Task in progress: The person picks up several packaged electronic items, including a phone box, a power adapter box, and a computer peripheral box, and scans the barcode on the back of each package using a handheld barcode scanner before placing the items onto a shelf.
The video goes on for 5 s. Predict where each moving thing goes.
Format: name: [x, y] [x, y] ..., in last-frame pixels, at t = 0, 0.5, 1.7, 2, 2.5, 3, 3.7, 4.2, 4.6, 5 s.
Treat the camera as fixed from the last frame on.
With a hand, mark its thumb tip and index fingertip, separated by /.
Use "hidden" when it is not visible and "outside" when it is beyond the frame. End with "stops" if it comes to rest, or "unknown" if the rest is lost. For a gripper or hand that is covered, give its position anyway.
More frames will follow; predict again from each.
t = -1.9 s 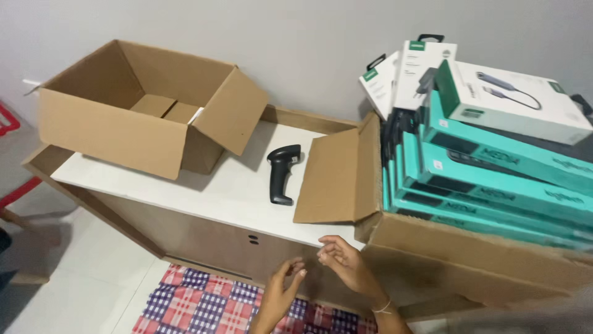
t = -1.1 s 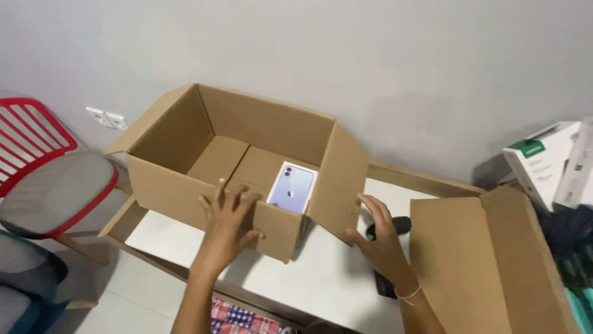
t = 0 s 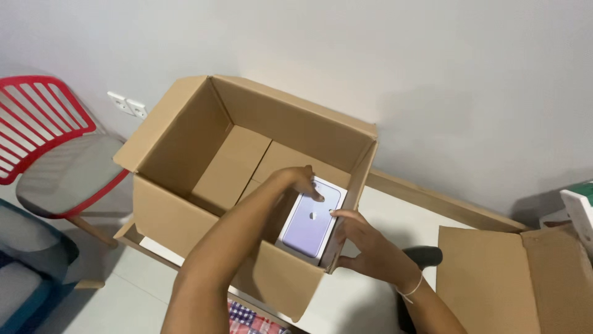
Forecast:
open brown cardboard box: [252, 190] [248, 183] [253, 184] [249, 180] [247, 182] [249, 182] [248, 162] [243, 157] [254, 160] [254, 160]
purple iPhone box stack: [312, 219] [312, 218] [268, 164] [248, 154] [232, 157] [224, 148] stops
left hand: [321, 204]/[310, 176] [328, 199]/[309, 187] [275, 152]/[270, 141] [254, 140]/[249, 136] [241, 134]/[235, 132] [246, 252]/[249, 208] [240, 213]/[238, 196] [247, 219]/[239, 195] [290, 249]/[283, 230] [523, 283]/[528, 275]
right hand: [331, 261]/[339, 247] [332, 262]/[341, 250] [330, 258]/[342, 244] [331, 255]/[342, 239] [329, 250]/[340, 232] [351, 213]/[353, 171] [335, 176]/[357, 143] [342, 172]/[359, 149] [377, 235]/[376, 206] [510, 322]/[502, 285]

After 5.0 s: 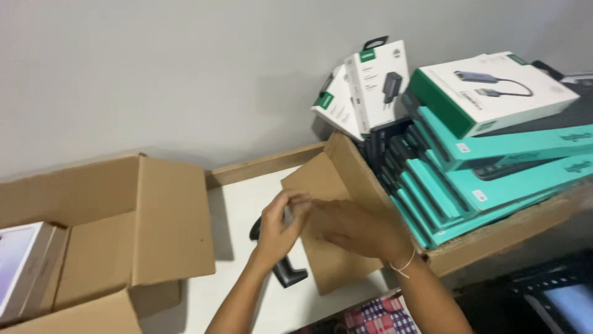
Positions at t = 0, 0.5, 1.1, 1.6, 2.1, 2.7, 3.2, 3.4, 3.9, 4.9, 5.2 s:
white and green power adapter box: [380, 85] [370, 86] [382, 84] [321, 122] [288, 215] [279, 219] [262, 229] [280, 231] [265, 220] [273, 205] [289, 193]
black handheld barcode scanner: [278, 260] [278, 260] [278, 260] [278, 260] [278, 260] [278, 260] [278, 260] [278, 260] [277, 279] [338, 238] [337, 228]
left hand: [307, 203]/[308, 194] [372, 104]/[350, 92] [383, 95]/[361, 86] [303, 134]/[290, 121] [258, 213]/[259, 195] [246, 219]/[249, 204] [252, 240]/[268, 219] [253, 238]/[268, 220] [249, 229]/[249, 216] [250, 218]/[253, 204] [262, 206]/[267, 192]
right hand: [321, 235]/[305, 211] [370, 251]/[360, 219] [367, 252]/[357, 220] [361, 230]/[371, 184] [298, 227]/[305, 199] [288, 228]/[290, 217] [256, 250]/[251, 230] [273, 249]/[300, 214] [255, 232]/[256, 222] [322, 237]/[350, 199] [316, 230]/[349, 187]

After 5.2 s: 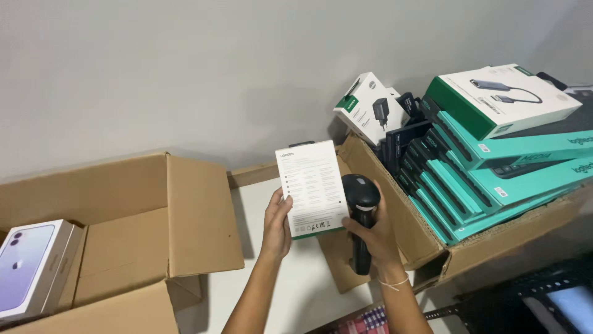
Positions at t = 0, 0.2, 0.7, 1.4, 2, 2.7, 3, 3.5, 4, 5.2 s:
white and green power adapter box: [312, 188] [317, 186] [314, 207] [312, 210] [304, 227] [300, 211] [309, 196] [309, 196] [306, 197] [288, 196]
black handheld barcode scanner: [361, 221] [363, 219] [339, 222] [343, 217] [348, 205] [359, 212] [367, 234] [367, 247] [363, 243] [295, 239]
left hand: [291, 198]/[294, 186] [293, 198]/[295, 183] [300, 217]/[300, 195] [300, 224]/[293, 202] [287, 220]/[305, 232] [292, 228]/[274, 209] [296, 212]/[280, 192] [290, 212]/[281, 191] [287, 214]/[277, 193] [274, 218]/[255, 199]
right hand: [345, 220]/[373, 181] [348, 215]/[374, 180] [325, 216]/[333, 196] [313, 229]/[336, 177] [329, 227]/[356, 172] [336, 212]/[370, 179] [365, 220]/[367, 190] [365, 236]/[352, 222] [359, 235]/[349, 212] [285, 238]/[310, 207]

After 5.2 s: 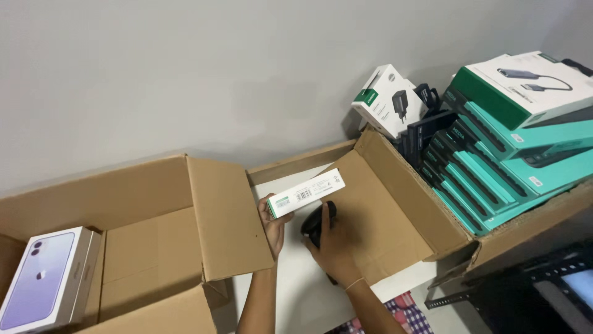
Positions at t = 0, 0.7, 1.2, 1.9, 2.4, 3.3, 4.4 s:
white and green power adapter box: [306, 194] [323, 209] [463, 306] outside outside outside outside
black handheld barcode scanner: [318, 237] [330, 241] stops
left hand: [293, 216]/[273, 198] [293, 224]/[300, 221] [434, 314]/[422, 276] outside outside outside outside
right hand: [306, 236]/[330, 204] [343, 208]/[358, 192] [506, 307]/[528, 259] outside outside outside outside

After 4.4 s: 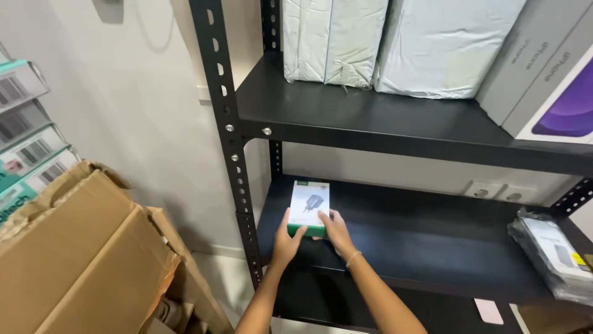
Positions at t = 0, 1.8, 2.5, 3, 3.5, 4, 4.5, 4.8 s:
white and green power adapter box: [309, 208] [296, 202] [296, 202] [296, 202] [296, 202] hidden hidden hidden
left hand: [307, 227]/[289, 209] outside unknown

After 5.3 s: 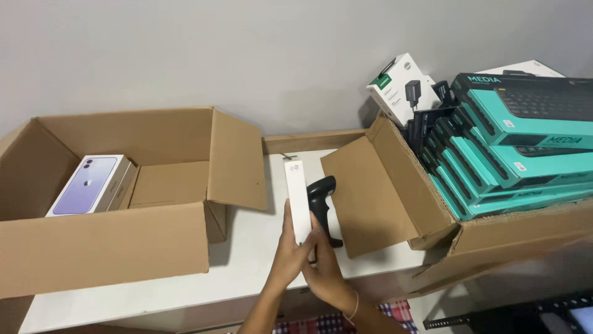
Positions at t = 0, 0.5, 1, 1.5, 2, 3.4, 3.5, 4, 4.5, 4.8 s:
black handheld barcode scanner: [321, 209] [321, 209] [324, 207] [332, 208] [358, 208] [329, 229] [328, 230] [328, 229] [325, 225] [323, 222]
white and green USB Ethernet adapter box: [297, 201] [296, 195] [281, 191] [280, 192] [311, 190] [293, 179] [292, 178] [289, 178] [282, 180] [283, 182]
left hand: [316, 227]/[288, 201] [281, 211]/[276, 191] [269, 208]/[263, 192] [267, 208]/[263, 194] [293, 200]/[292, 187] [269, 189]/[266, 177] [269, 189]/[267, 176] [267, 189]/[265, 178] [261, 191]/[259, 179] [259, 193]/[256, 181]
right hand: [302, 243]/[310, 211] [327, 216]/[339, 198] [305, 229]/[329, 193] [322, 226]/[339, 197] [334, 218]/[344, 202] [328, 222]/[317, 234] [327, 223]/[316, 231] [326, 222]/[316, 231] [319, 218]/[313, 225] [317, 215]/[310, 222]

